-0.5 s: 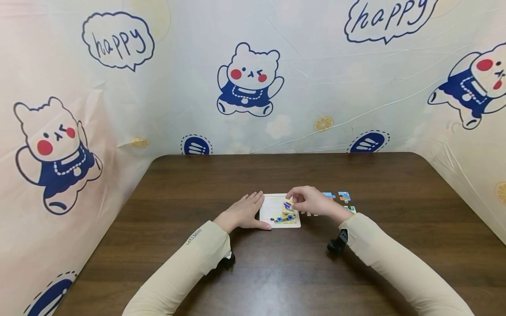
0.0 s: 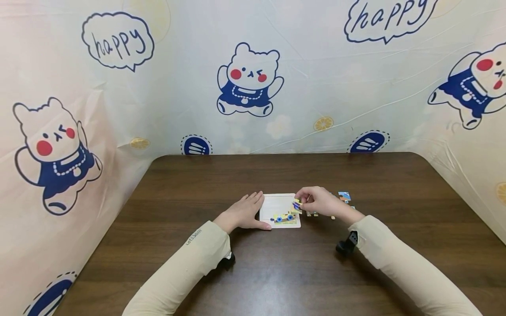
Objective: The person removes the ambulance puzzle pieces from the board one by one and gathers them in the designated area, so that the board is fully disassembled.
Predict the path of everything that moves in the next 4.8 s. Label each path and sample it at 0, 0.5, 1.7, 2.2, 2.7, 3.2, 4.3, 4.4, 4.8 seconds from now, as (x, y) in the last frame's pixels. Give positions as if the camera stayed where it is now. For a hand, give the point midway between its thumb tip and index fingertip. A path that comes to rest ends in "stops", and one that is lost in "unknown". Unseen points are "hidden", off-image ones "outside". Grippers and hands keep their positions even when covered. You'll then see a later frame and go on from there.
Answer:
yellow corner puzzle piece with blue stripe: (297, 207) (305, 210) (315, 228) stops
right hand: (291, 204) (299, 207) (309, 224) (308, 223) (310, 224) (308, 222) (290, 213) (288, 213) (280, 217)

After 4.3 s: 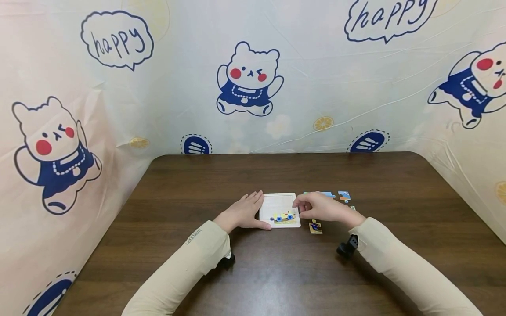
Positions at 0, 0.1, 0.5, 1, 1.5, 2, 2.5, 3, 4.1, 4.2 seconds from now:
yellow edge puzzle piece with blue wheel: (279, 219) (279, 219) (279, 219) (279, 219) (279, 219) (279, 218) (278, 218) (280, 218) (287, 213) (288, 212)
right hand: (290, 213) (288, 213) (280, 216) (276, 218) (276, 219) (277, 218) (277, 216) (279, 215) (285, 209) (287, 209)

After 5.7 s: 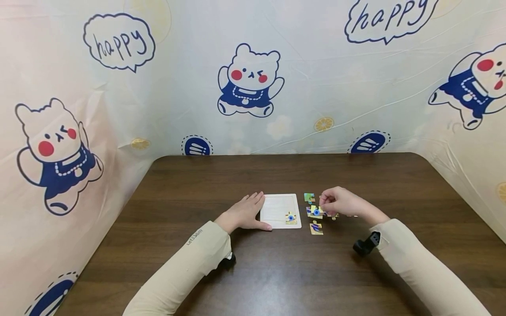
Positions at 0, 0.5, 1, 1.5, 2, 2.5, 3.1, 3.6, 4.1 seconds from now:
yellow edge puzzle piece with blue wheel: (316, 212) (326, 217) (334, 224) (336, 229) stops
right hand: (315, 209) (325, 212) (332, 219) (335, 224) (335, 223) (335, 224) (330, 219) (317, 212) (303, 212)

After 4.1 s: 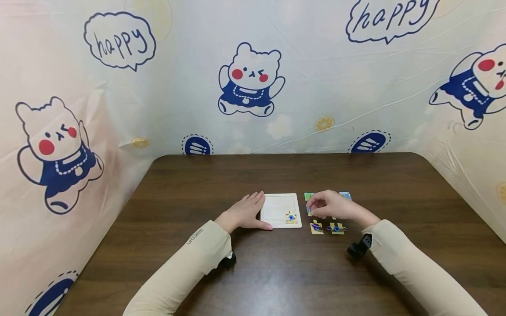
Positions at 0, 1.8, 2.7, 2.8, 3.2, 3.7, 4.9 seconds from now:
yellow corner puzzle piece with blue wheel: (292, 218) (290, 217) (290, 217) (290, 217) (291, 216) (296, 215) (322, 208)
right hand: (303, 212) (283, 215) (284, 212) (284, 212) (284, 212) (291, 209) (317, 202)

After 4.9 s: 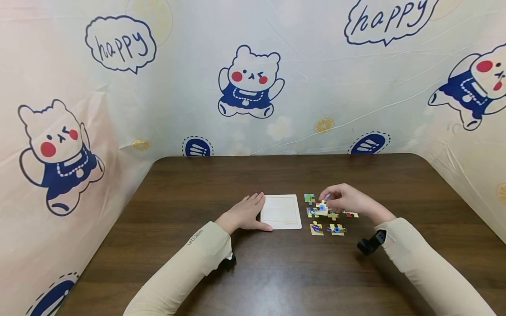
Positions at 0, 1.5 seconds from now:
yellow corner puzzle piece with blue wheel: (322, 209) (354, 225)
right hand: (317, 203) (347, 218)

